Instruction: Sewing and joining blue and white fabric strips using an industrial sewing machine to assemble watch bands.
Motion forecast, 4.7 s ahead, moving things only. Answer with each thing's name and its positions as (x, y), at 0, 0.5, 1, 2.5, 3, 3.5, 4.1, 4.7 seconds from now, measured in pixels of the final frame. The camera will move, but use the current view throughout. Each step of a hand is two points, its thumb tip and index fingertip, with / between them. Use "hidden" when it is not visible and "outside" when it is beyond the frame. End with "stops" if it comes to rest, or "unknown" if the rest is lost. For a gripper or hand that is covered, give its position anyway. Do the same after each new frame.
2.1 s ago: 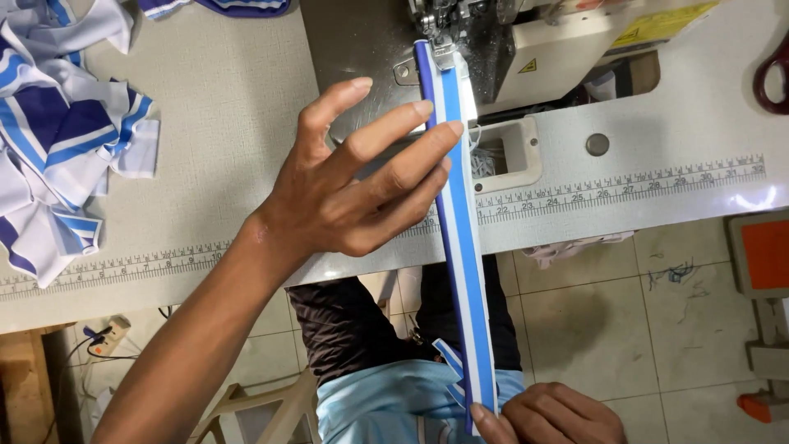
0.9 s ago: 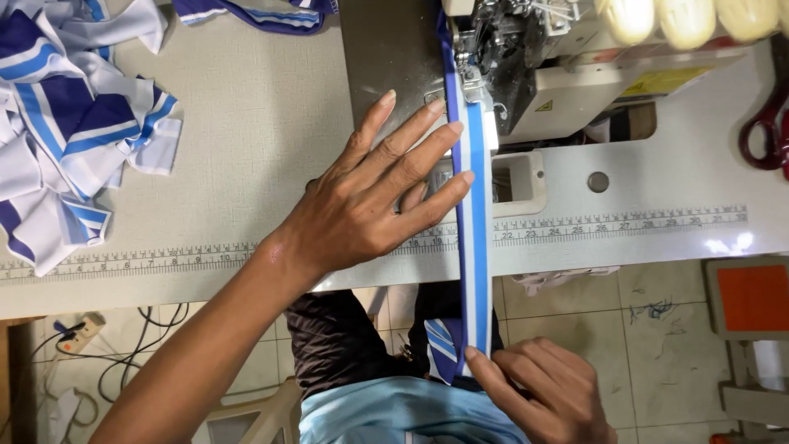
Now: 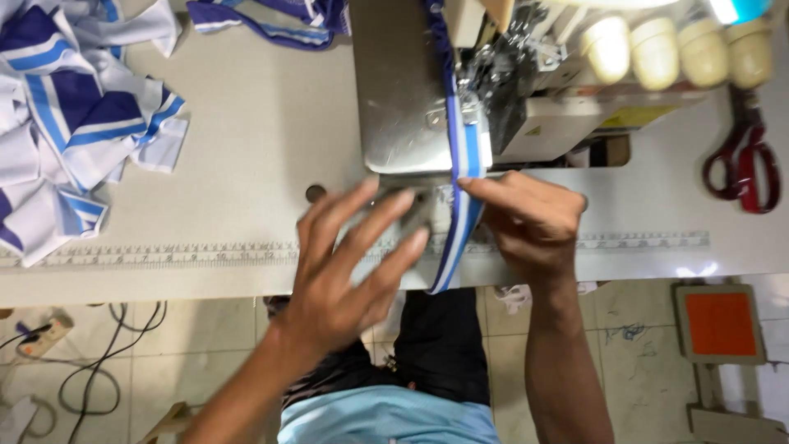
blue and white striped fabric strip: (466, 185) (452, 217) (449, 315) (468, 200) (472, 194) (473, 177) (447, 214) (454, 289)
left hand: (409, 250)/(418, 234) (337, 384)/(355, 372) (425, 433)/(412, 394) (404, 175)/(476, 177) (368, 66)/(384, 2) outside (412, 326)/(385, 313) (439, 430)/(400, 420)
right hand: (479, 190)/(468, 181) (433, 299)/(430, 275) outside (460, 302)/(455, 291) (479, 186)/(471, 169) (475, 181)/(465, 161) (486, 328)/(480, 324) (472, 406)/(492, 403)

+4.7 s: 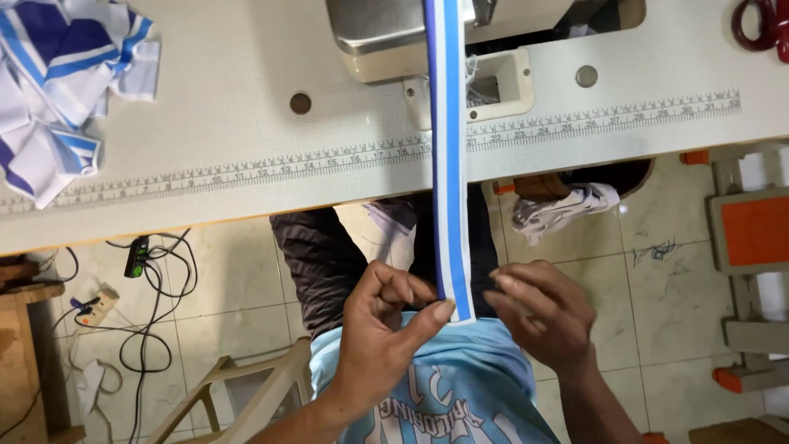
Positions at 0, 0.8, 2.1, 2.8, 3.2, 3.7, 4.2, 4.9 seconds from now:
blue and white striped fabric strip: (450, 166) (445, 176) (441, 96) (440, 40) (444, 17) outside outside outside
left hand: (447, 305)/(408, 301) (463, 273)/(422, 247) (446, 84)/(403, 74) (467, 106)/(423, 72) (448, 119)/(421, 100) (427, 46)/(442, 27) (427, 31)/outside (201, 46)/(187, 9)
right hand: (484, 294)/(501, 282) (475, 329)/(484, 340) (465, 319)/(462, 310) (466, 229)/(460, 226) (472, 193)/(465, 196) (477, 168)/(463, 172) (461, 4)/(458, 1) (527, 225)/(511, 207)

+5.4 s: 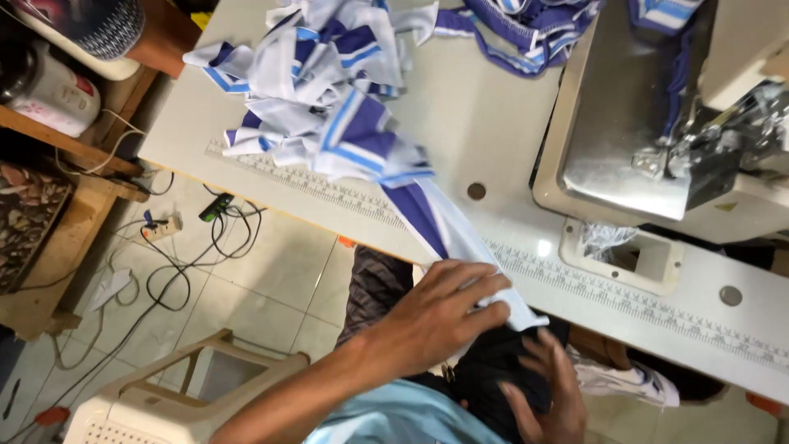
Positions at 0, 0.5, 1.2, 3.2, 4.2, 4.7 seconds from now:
blue and white striped fabric strip: (444, 234) (438, 278) (498, 375) (429, 381) (560, 416) (579, 423)
pile of white and blue fabric strips: (314, 86) (320, 99) (298, 84) stops
left hand: (481, 296)/(491, 279) (407, 219)/(415, 179) (487, 330)/(477, 302) (313, 251)/(325, 255) (570, 422)/(572, 416) (569, 435)/(584, 411)
right hand: (503, 378)/(544, 338) (522, 324)/(535, 321) outside/(499, 429) outside outside/(637, 388) (581, 432)/(583, 416)

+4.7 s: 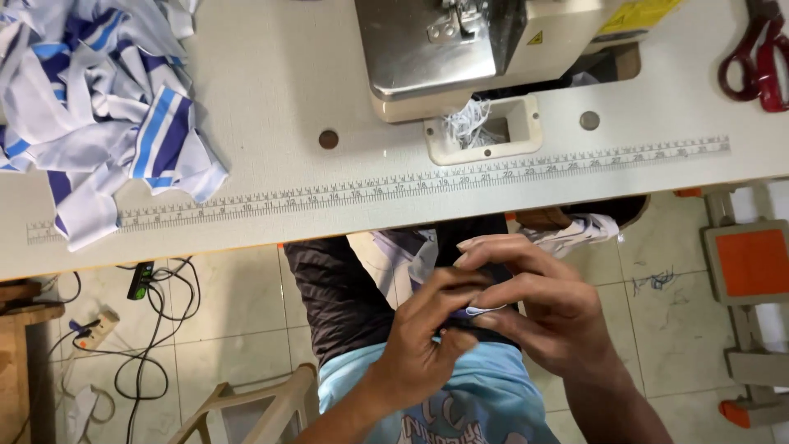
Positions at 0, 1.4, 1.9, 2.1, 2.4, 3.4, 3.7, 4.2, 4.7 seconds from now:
blue and white striped fabric strip: (475, 312) (468, 114) (475, 97) (470, 102) (472, 106) (456, 189) (465, 242) (478, 220) (485, 177)
left hand: (467, 329)/(486, 297) (462, 54)/(457, 56) (447, 34)/outside (451, 33)/outside (452, 32)/outside (418, 300)/(421, 280) (465, 341)/(439, 334) (483, 375)/(453, 362) (438, 122)/(481, 86)
right hand: (476, 320)/(471, 306) (464, 191)/(467, 170) (468, 152)/(475, 135) (464, 156)/(469, 138) (466, 152)/(471, 135) (423, 290)/(416, 282) (444, 422)/(448, 410) (480, 350)/(479, 341) (484, 333)/(506, 352)

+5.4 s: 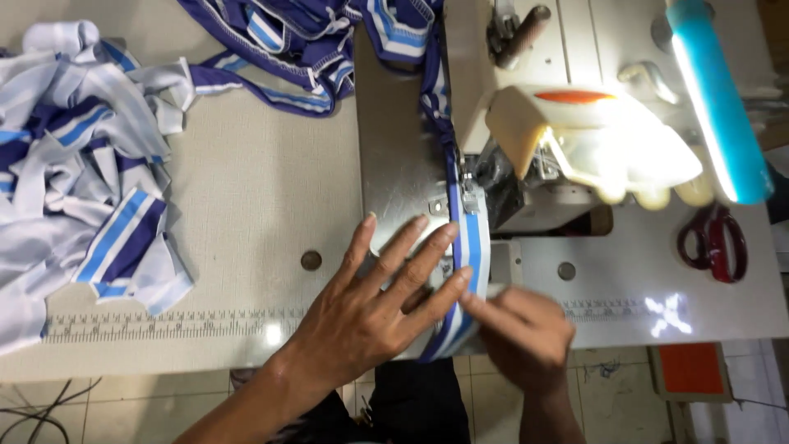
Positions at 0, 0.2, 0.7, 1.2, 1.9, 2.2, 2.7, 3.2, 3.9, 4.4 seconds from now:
blue and white striped fabric strip: (469, 253) (470, 253) (440, 244) (445, 347) (457, 392) (466, 380) (466, 304) (472, 257) (456, 248) (466, 331)
left hand: (426, 286)/(467, 271) (370, 319)/(403, 291) outside/(365, 443) outside/(388, 439) outside outside (382, 248)/(481, 274) (415, 256)/(478, 261) (429, 378)/(406, 344) outside/(409, 439)
right hand: (475, 303)/(467, 293) (491, 273)/(476, 261) (434, 352)/(445, 316) outside outside outside outside (473, 336)/(460, 334) (498, 237)/(473, 239) (504, 292)/(502, 283)

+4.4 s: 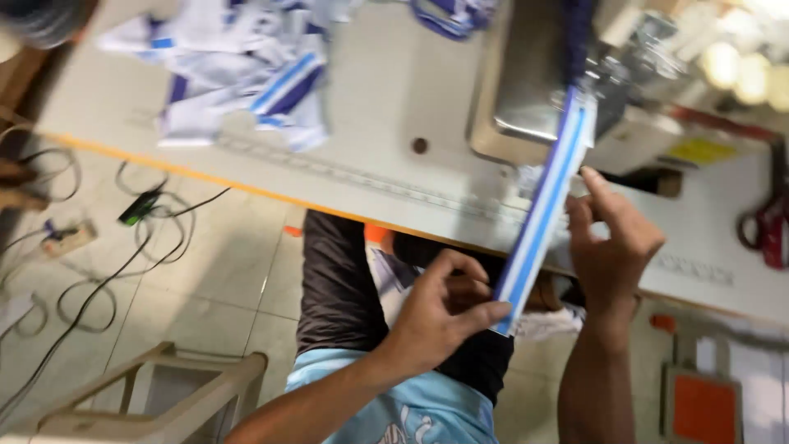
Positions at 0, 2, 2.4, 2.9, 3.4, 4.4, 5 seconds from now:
blue and white striped fabric strip: (546, 203) (559, 186) (549, 197) (547, 203) (549, 205) (537, 200) (555, 129)
left hand: (502, 306)/(480, 279) (529, 313)/(536, 280) (534, 307)/(530, 284) (535, 307)/(527, 286) (535, 306)/(528, 284) (534, 134)/(564, 127) (536, 131)/(567, 121)
right hand: (577, 194)/(583, 176) (613, 325)/(591, 306) (530, 327)/(565, 335) (523, 323)/(544, 338) (533, 326)/(576, 343) (521, 325)/(518, 321) (561, 169)/(567, 169)

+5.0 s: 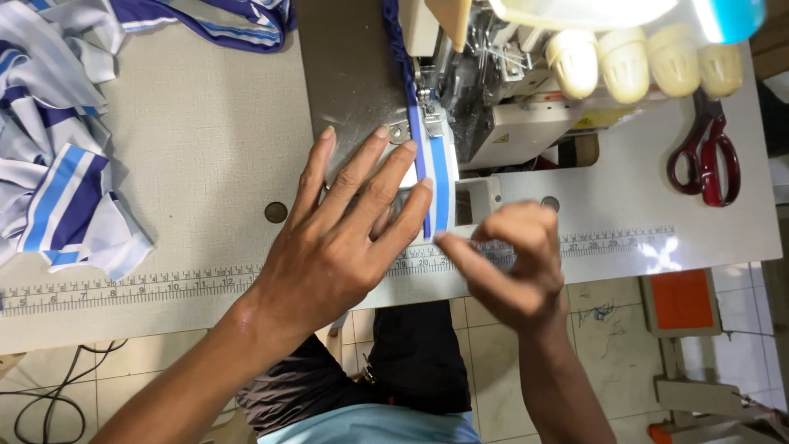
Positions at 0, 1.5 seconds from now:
blue and white striped fabric strip: (432, 160) (404, 11)
left hand: (394, 198)/(423, 185) (8, 100)/(19, 116)
right hand: (445, 228)/(448, 234) (433, 403)/(429, 389)

